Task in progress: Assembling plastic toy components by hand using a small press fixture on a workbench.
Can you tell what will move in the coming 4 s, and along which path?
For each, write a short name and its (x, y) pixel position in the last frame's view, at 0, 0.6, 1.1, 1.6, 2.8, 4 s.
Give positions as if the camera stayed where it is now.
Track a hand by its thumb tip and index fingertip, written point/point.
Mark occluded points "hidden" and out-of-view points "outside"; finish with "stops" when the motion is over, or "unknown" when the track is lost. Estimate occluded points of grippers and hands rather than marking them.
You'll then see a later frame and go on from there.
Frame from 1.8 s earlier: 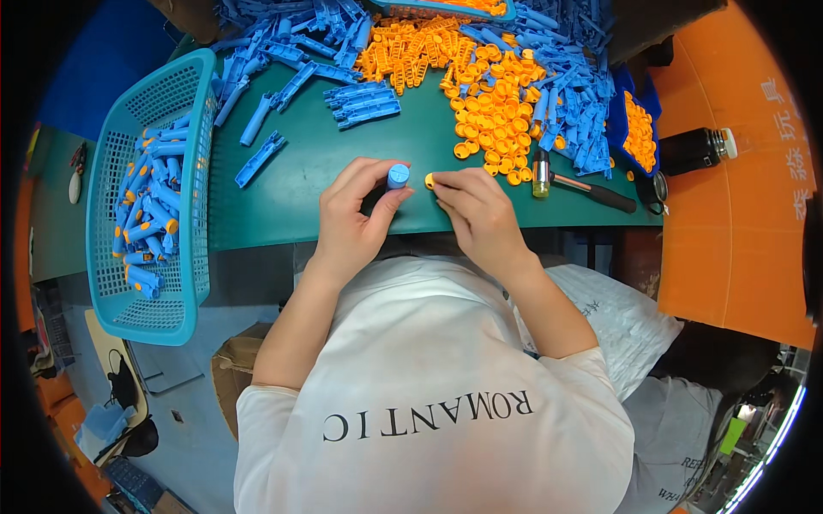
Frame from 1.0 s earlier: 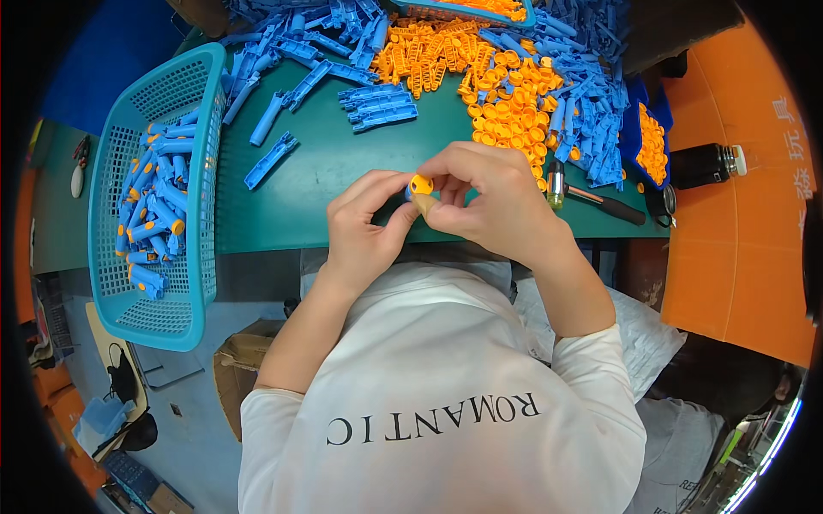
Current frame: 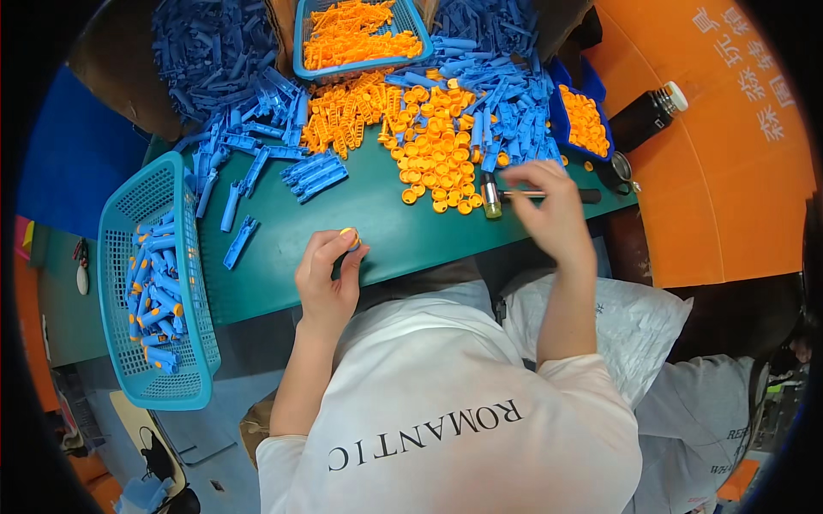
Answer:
small mallet with yellow-green head: (530, 194) (456, 222) (460, 204) (538, 200) stops
blue open half-shell: hidden hidden hidden hidden (371, 245) (363, 266)
orange ribbed insert: hidden hidden hidden hidden (355, 139) (363, 264)
left hand: (357, 246)/(352, 232) (360, 243)/(348, 224) (362, 246)/(328, 226) (209, 200)/(195, 170) (361, 261)/(357, 256) (360, 278)/(346, 257)
right hand: (513, 200)/(504, 180) (473, 228)/(444, 198) (472, 220)/(433, 190) (532, 209)/(532, 196) (359, 145)/(360, 140) (387, 264)/(372, 257)

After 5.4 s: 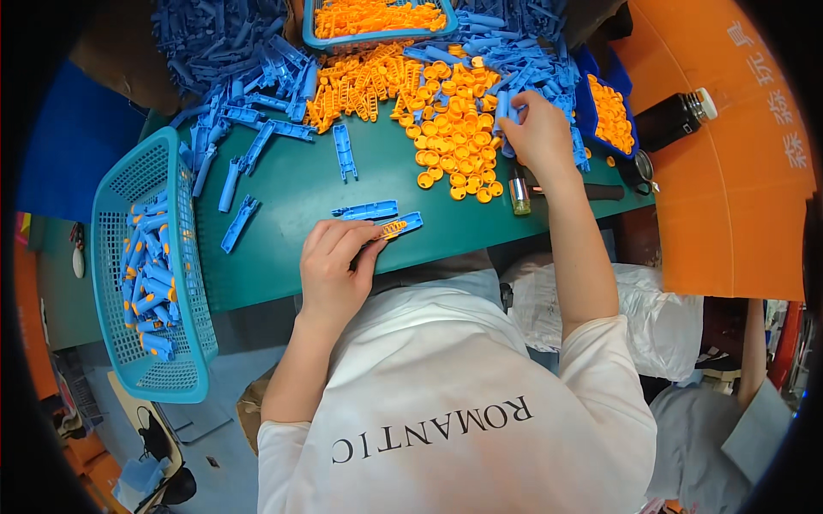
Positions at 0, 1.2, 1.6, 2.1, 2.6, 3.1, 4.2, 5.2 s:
blue open half-shell: (393, 227) (388, 231) (389, 244) (385, 246) (381, 245) (381, 257) (435, 344) (376, 263)
orange ribbed insert: (392, 229) (385, 232) (391, 245) (389, 248) hidden hidden hidden hidden
blue rounded cover shell: (507, 122) (413, 191) (392, 236) (387, 238) (380, 239) (379, 251) (434, 339) (377, 258)
left hand: (377, 242)/(377, 233) (367, 247)/(344, 215) (373, 254)/(360, 231) (371, 254)/(366, 227) (368, 251)/(375, 235) (370, 258)/(363, 247) (401, 365)/(396, 350) (383, 277)/(387, 253)
right hand: (503, 122)/(518, 103) (436, 209)/(429, 189) (423, 240)/(414, 223) (420, 241)/(410, 231) (401, 244)/(390, 230) (384, 256)/(372, 235) (433, 356)/(418, 334) (424, 243)/(417, 206)

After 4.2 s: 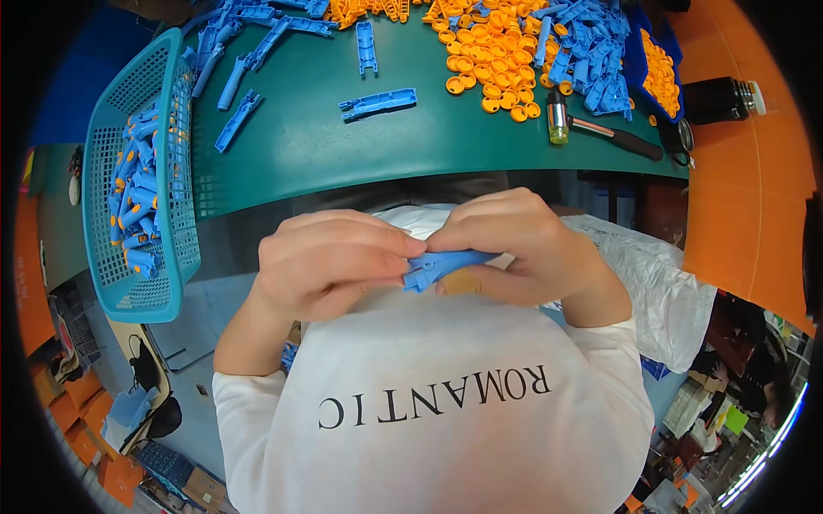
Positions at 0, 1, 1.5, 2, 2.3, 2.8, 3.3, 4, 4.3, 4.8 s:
small mallet with yellow-green head: (597, 130) (597, 130) (597, 130) (597, 130) (597, 130) (597, 130) (597, 130) (597, 130) (595, 130) (538, 152)
blue open half-shell: (447, 267) (388, 167) (383, 138) (387, 134) (395, 137) (394, 145) (394, 151) (389, 142) (387, 147) (392, 141)
blue rounded cover shell: (447, 261) (390, 162) (384, 133) (388, 130) (396, 133) (395, 141) (394, 149) (389, 140) (386, 144) (393, 139)
round orange cap: hidden hidden hidden hidden (446, 101) (450, 97) (399, 144) (388, 135) (384, 137) (397, 137)
left hand: (403, 288)/(399, 267) (394, 185)/(402, 156) (395, 149)/(382, 126) (399, 148)/(391, 118) (407, 152)/(400, 121) (405, 156)/(403, 125) (402, 163)/(399, 132) (387, 152)/(387, 133) (389, 152)/(387, 133) (398, 153)/(363, 118)
right hand: (442, 282)/(429, 253) (447, 151)/(445, 106) (444, 104)/(448, 95) (444, 112)/(447, 106) (448, 103)/(447, 88) (459, 108)/(452, 89) (414, 159)/(397, 130) (425, 154)/(413, 112) (604, 142)/(601, 123) (540, 157)/(520, 112)

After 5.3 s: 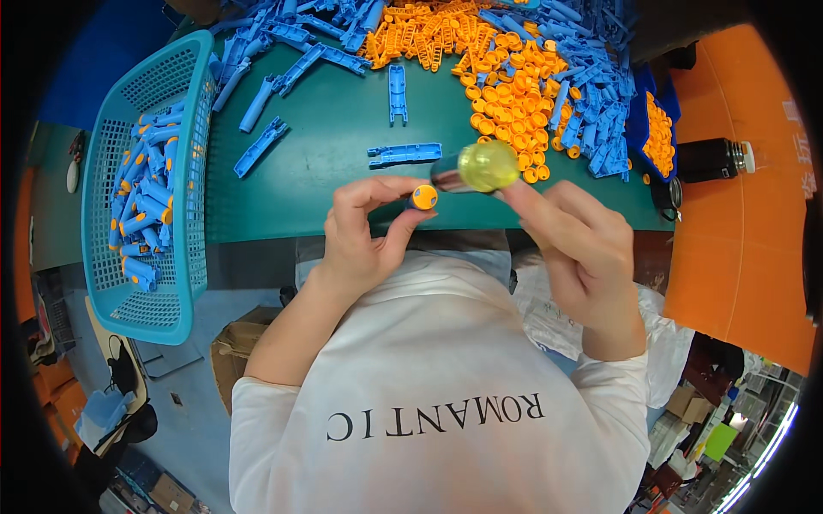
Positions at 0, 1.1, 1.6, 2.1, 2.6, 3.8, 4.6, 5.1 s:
small mallet with yellow-green head: (534, 212) (598, 183) stops
blue open half-shell: (405, 154) (418, 174) (425, 181) (419, 191) (418, 199) (418, 203) (427, 192) (427, 191)
orange ribbed insert: hidden hidden (435, 53) (421, 107) (426, 128) (418, 200) (424, 193) (423, 192)
blue rounded cover shell: (559, 103) (559, 103) (559, 103) (559, 103) (559, 103) (559, 103) (557, 97) (495, 118)
left hand: (421, 208)/(389, 187) (404, 191)/(405, 164) (411, 197)/(413, 178) (406, 201)/(407, 183) (406, 217)/(406, 179) (400, 210)/(400, 201) (411, 204)/(424, 179) (448, 150)/(456, 134)
right hand: (533, 232)/(488, 184) (538, 168)/(548, 149) (435, 65)/(444, 57) (431, 107)/(432, 103) (446, 144)/(438, 132) (434, 224)/(424, 201) (560, 112)/(572, 112) (496, 136)/(492, 122)

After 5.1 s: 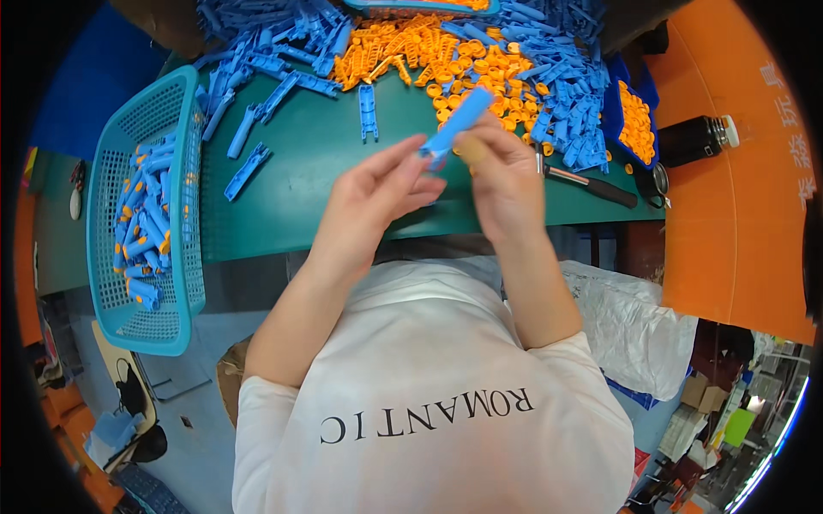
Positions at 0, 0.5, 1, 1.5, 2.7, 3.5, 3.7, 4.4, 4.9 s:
blue open half-shell: (401, 203) (401, 202) (399, 210) (396, 212) (388, 225) (437, 320) (431, 311) (425, 313) (424, 263)
orange ribbed insert: (398, 203) (397, 202) (399, 213) (399, 214) (381, 221) hidden hidden hidden hidden
blue rounded cover shell: (457, 125) (403, 160) (405, 200) (400, 205) (388, 216) (436, 313) (431, 305) (425, 307) (424, 259)
left hand: (413, 161)/(423, 146) (385, 160)/(385, 153) (384, 223)/(381, 177) (386, 222)/(387, 182) (348, 217)/(353, 220) (391, 335)/(395, 318) (379, 322)/(388, 314) (370, 328)/(374, 314) (399, 267)/(408, 245)
right hand: (459, 142)/(454, 129) (429, 167)/(419, 141) (438, 206)/(431, 189) (430, 210)/(423, 199) (400, 247)/(404, 205) (432, 339)/(417, 310) (429, 342)/(415, 310) (415, 334)/(405, 299) (404, 275)/(411, 249)

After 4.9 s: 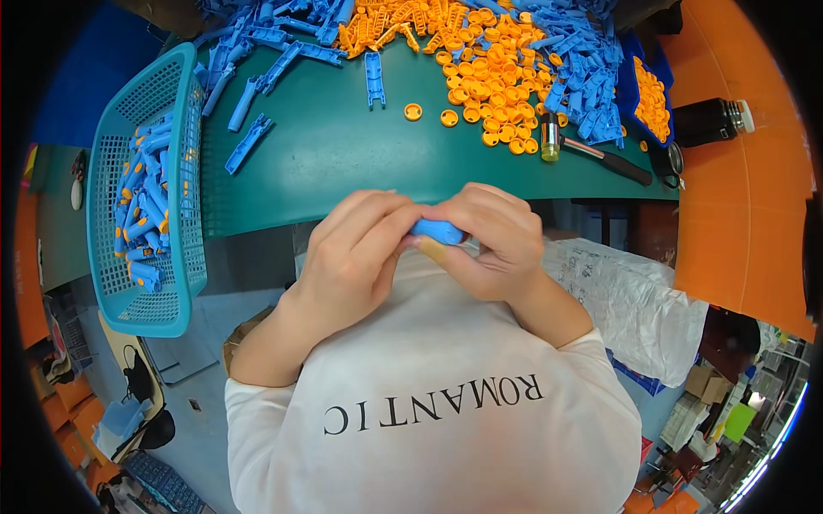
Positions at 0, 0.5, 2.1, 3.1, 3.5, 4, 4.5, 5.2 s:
small mallet with yellow-green head: (589, 150) (589, 150) (589, 150) (507, 176) (499, 165) (587, 167) (592, 156) (592, 156)
blue open half-shell: (436, 233) (376, 167) (382, 177) (382, 171) (383, 171) hidden hidden hidden
blue open half-shell: (374, 80) (374, 80) (374, 80) (374, 80) (374, 80) (374, 80) (405, 173) (397, 176)
blue rounded cover shell: (436, 229) (375, 162) (382, 175) (382, 168) (383, 169) hidden hidden hidden
round orange cap: (413, 112) (419, 111) (384, 166) (382, 166) (384, 166) hidden hidden hidden
left hand: (409, 238)/(419, 214) (381, 177)/(371, 158) (386, 186)/(381, 154) (388, 180)/(351, 155) (389, 181)/(348, 160) (298, 79)/(277, 39) (376, 185)/(379, 168) (380, 201)/(376, 175)
right hand: (414, 245)/(422, 217) (424, 121)/(421, 106) (391, 179)/(386, 157) (513, 198)/(492, 149) (519, 193)/(470, 139) (587, 172)/(592, 160) (502, 127)/(503, 107) (430, 131)/(419, 124)

